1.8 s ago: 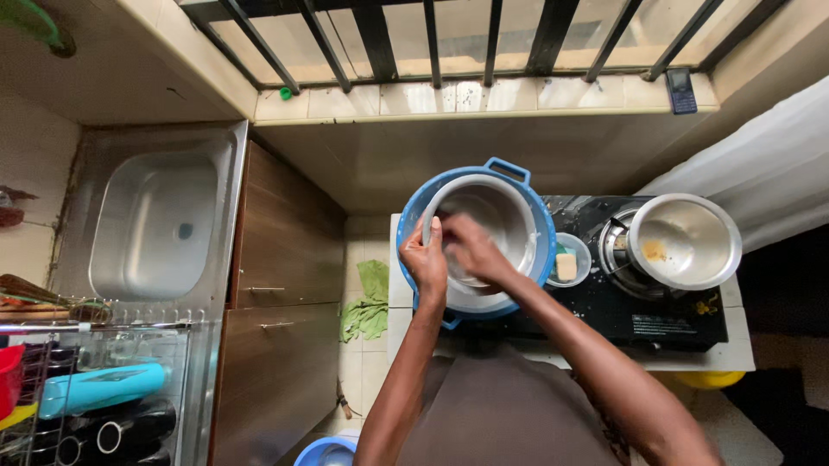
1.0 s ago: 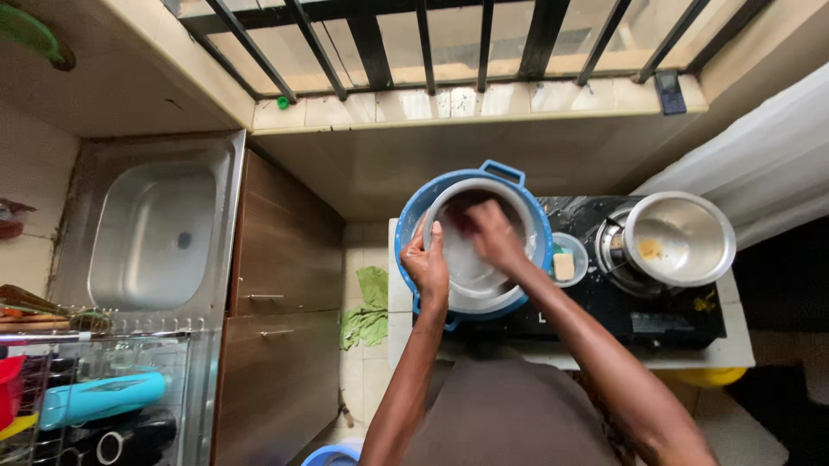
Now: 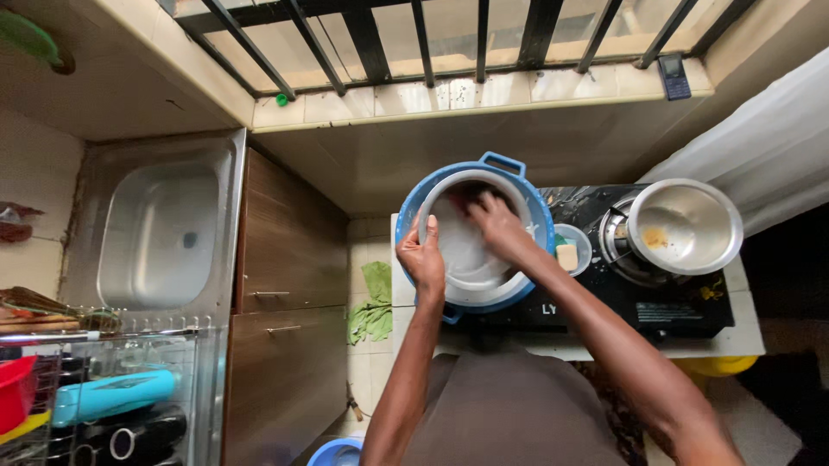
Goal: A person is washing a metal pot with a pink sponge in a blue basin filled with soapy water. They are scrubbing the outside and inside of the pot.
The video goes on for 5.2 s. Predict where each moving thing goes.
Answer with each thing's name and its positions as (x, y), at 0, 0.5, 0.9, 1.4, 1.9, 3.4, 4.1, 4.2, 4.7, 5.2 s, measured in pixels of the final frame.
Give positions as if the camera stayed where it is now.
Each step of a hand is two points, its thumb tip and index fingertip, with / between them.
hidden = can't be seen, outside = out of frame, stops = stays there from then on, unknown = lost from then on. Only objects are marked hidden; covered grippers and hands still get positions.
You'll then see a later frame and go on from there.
metal pot: (475, 234) (475, 236) (479, 235) (477, 233) (474, 234) (484, 235) (476, 238) (477, 236) (476, 234) (461, 218)
pink sponge: (473, 198) (472, 203) (469, 201) (466, 198) (460, 198) (474, 204) (458, 226) (451, 241) (449, 225) (457, 236)
right hand: (483, 232)/(466, 214) (471, 228)/(470, 221) (459, 276)/(441, 260) (466, 216)/(463, 215) (466, 220)/(457, 209) (480, 235)/(467, 220) (457, 231)/(457, 230) (453, 243)/(445, 251) (449, 235)/(450, 234) (449, 276)/(439, 262)

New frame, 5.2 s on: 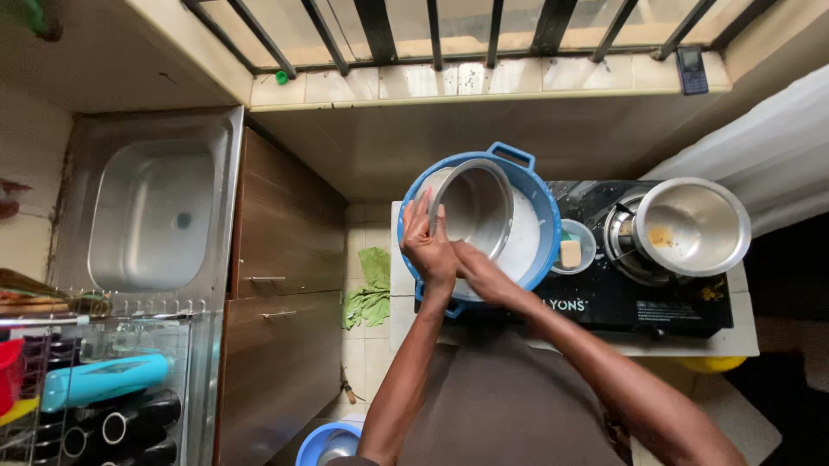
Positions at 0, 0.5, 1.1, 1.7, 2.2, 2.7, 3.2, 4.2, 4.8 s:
metal pot: (468, 211) (478, 205) (484, 209) (488, 215) (485, 214) (485, 215) (481, 208) stops
pink sponge: (461, 228) (468, 240) (502, 214) (514, 201) (507, 208) (507, 213) (489, 228) (475, 282) (496, 225)
left hand: (443, 210)/(445, 214) (451, 206)/(454, 212) (457, 215)/(461, 230) (464, 215)/(466, 228) (466, 214)/(469, 220) (468, 216)/(472, 223) (458, 213)/(459, 231) (449, 214)/(449, 207) (433, 233)/(433, 192)
right hand: (451, 268)/(441, 253) (490, 257)/(472, 241) (498, 253)/(486, 236) (509, 252)/(504, 251) (513, 264)/(502, 259) (513, 264)/(508, 261) (505, 259)/(479, 249) (469, 288)/(459, 271) (499, 258)/(489, 243)

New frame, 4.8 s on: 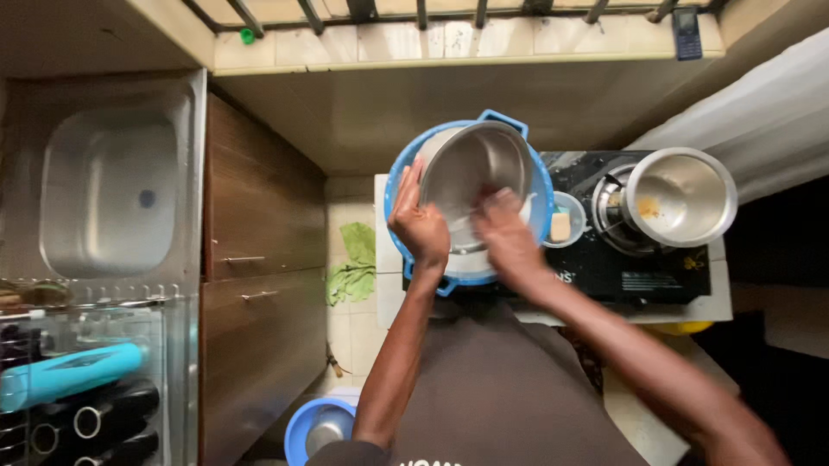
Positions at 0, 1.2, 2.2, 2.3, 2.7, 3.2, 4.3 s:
metal pot: (474, 183) (478, 192) (462, 197) (457, 206) (469, 212) (478, 219) (472, 214)
pink sponge: (487, 199) (448, 230) (443, 243) (457, 248) (445, 219) (444, 211) (459, 192)
left hand: (423, 209)/(423, 164) (423, 219)/(430, 168) (424, 200)/(409, 184) (421, 198)/(416, 196) (427, 200)/(426, 214) (433, 207)/(433, 224) (431, 204)/(429, 217)
right hand: (489, 233)/(479, 218) (469, 273)/(454, 255) (446, 285)/(442, 256) (465, 253)/(444, 249) (454, 240)/(457, 224) (441, 238)/(432, 235) (467, 217)/(467, 209)

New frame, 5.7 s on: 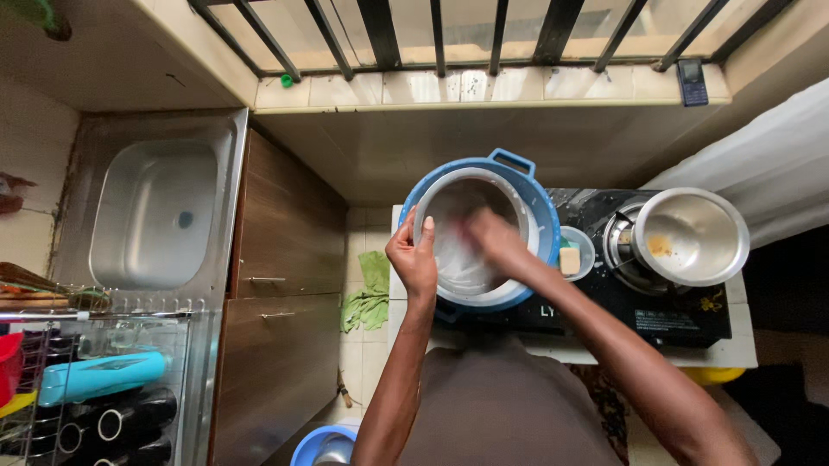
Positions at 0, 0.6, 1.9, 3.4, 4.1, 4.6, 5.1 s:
metal pot: (473, 233) (477, 227) (472, 224) (478, 233) (475, 234) (460, 228) (451, 221)
pink sponge: (464, 228) hidden (472, 196) (475, 198) (442, 219) (438, 208) (441, 246)
left hand: (432, 225)/(425, 214) (440, 220)/(428, 206) (434, 218)/(429, 210) (441, 226)/(432, 213) (435, 225)/(434, 230) (424, 222)/(421, 216) (420, 219)/(415, 209)
right hand: (476, 249)/(469, 242) (463, 282)/(438, 271) (486, 239)/(474, 216) (484, 225)/(479, 217) (457, 258)/(429, 241) (444, 237)/(440, 227) (465, 235)/(460, 227)

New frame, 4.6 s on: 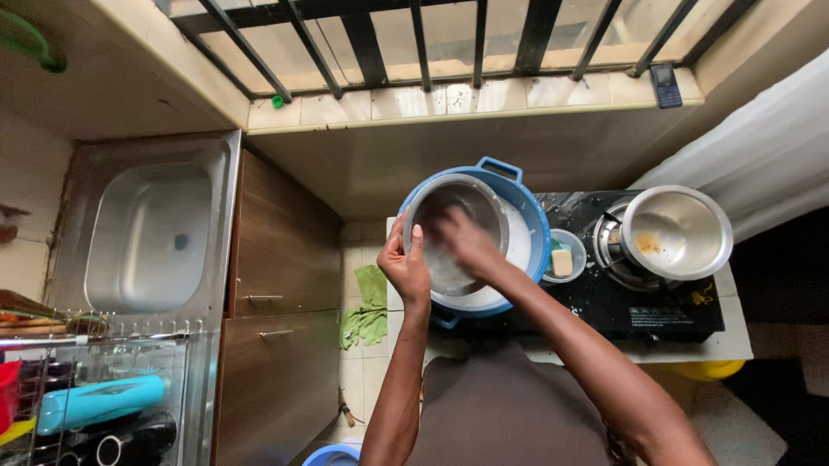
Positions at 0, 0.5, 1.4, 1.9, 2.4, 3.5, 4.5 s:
metal pot: (456, 236) (446, 229) (454, 227) (459, 223) (470, 218) (468, 226) (475, 247)
pink sponge: (434, 217) (438, 255) (449, 194) (453, 263) hidden hidden (443, 224)
left hand: (420, 231)/(417, 225) (416, 228)/(412, 219) (424, 224)/(421, 216) (431, 224)/(430, 219) (425, 252)/(416, 212) (426, 248)/(427, 207) (433, 264)/(432, 234)
right hand: (440, 246)/(436, 236) (461, 244)/(456, 236) (463, 226)/(449, 215) (478, 278)/(457, 262) (444, 277)/(438, 270) (457, 299)/(442, 283) (454, 254)/(441, 248)

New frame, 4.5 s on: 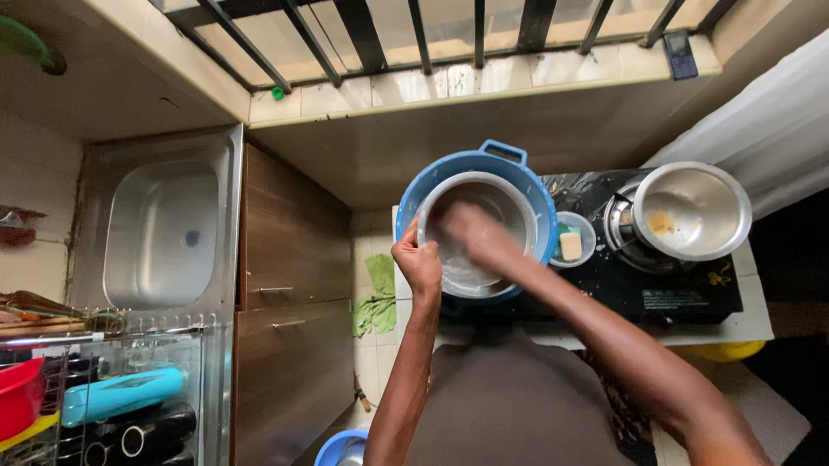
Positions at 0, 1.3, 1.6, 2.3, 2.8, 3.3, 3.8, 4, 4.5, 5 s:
metal pot: (477, 233) (474, 229) (465, 218) (473, 228) (465, 219) (487, 246) (478, 239) (487, 239) (491, 232) (481, 234)
pink sponge: (443, 211) (443, 227) (458, 248) (452, 269) (461, 268) (449, 243) (481, 182) (454, 215) (470, 208) (494, 184)
left hand: (435, 252)/(433, 222) (435, 221)/(433, 236) (437, 220)/(437, 223) (435, 229)/(426, 249) (431, 249)/(419, 237) (457, 242)/(449, 231) (447, 232)/(447, 226) (460, 232)/(457, 222) (457, 235)/(455, 239) (447, 235)/(448, 245)
right hand: (456, 241)/(442, 235) (455, 247)/(446, 244) (462, 269)/(459, 266) (445, 299)/(442, 270) (465, 276)/(465, 276) (454, 250)/(438, 239) (484, 187)/(470, 194) (452, 219)/(451, 224) (468, 210)/(462, 214) (485, 190)/(483, 185)

